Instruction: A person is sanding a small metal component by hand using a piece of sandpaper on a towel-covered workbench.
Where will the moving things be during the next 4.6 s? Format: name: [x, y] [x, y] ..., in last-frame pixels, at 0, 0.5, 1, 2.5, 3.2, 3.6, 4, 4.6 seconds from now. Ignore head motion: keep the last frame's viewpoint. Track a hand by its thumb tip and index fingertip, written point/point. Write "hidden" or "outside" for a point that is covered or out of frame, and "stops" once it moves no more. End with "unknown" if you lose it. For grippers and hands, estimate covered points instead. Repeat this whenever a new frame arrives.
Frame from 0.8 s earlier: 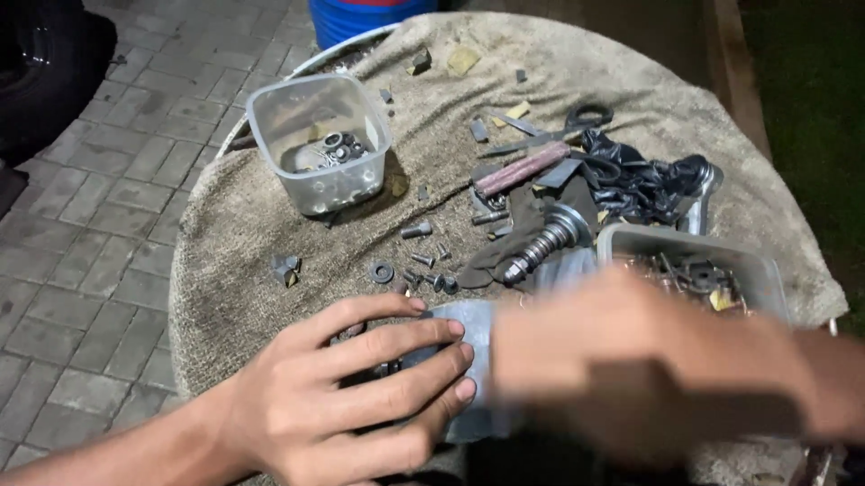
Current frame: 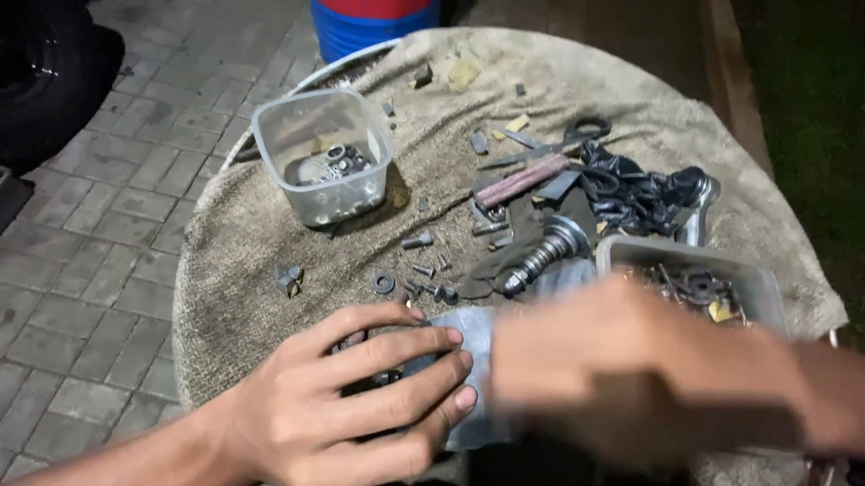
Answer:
small piece of gray sandpaper: [493, 392] [494, 361] [501, 335] [496, 387] [495, 400] [502, 333] [497, 431] [495, 364]
left hand: [454, 416]/[459, 413] [466, 409]/[460, 413] [461, 417]/[458, 416] [454, 422]/[456, 405] [453, 417]/[454, 414] [439, 444]/[456, 407] [454, 411]/[455, 409] [461, 412]/[459, 411]
right hand: [492, 366]/[516, 369] [500, 346]/[535, 378] [490, 336]/[511, 340] [498, 377]/[528, 399] [521, 387]/[524, 423] [490, 334]/[500, 334] [491, 413]/[542, 425] [502, 366]/[537, 373]

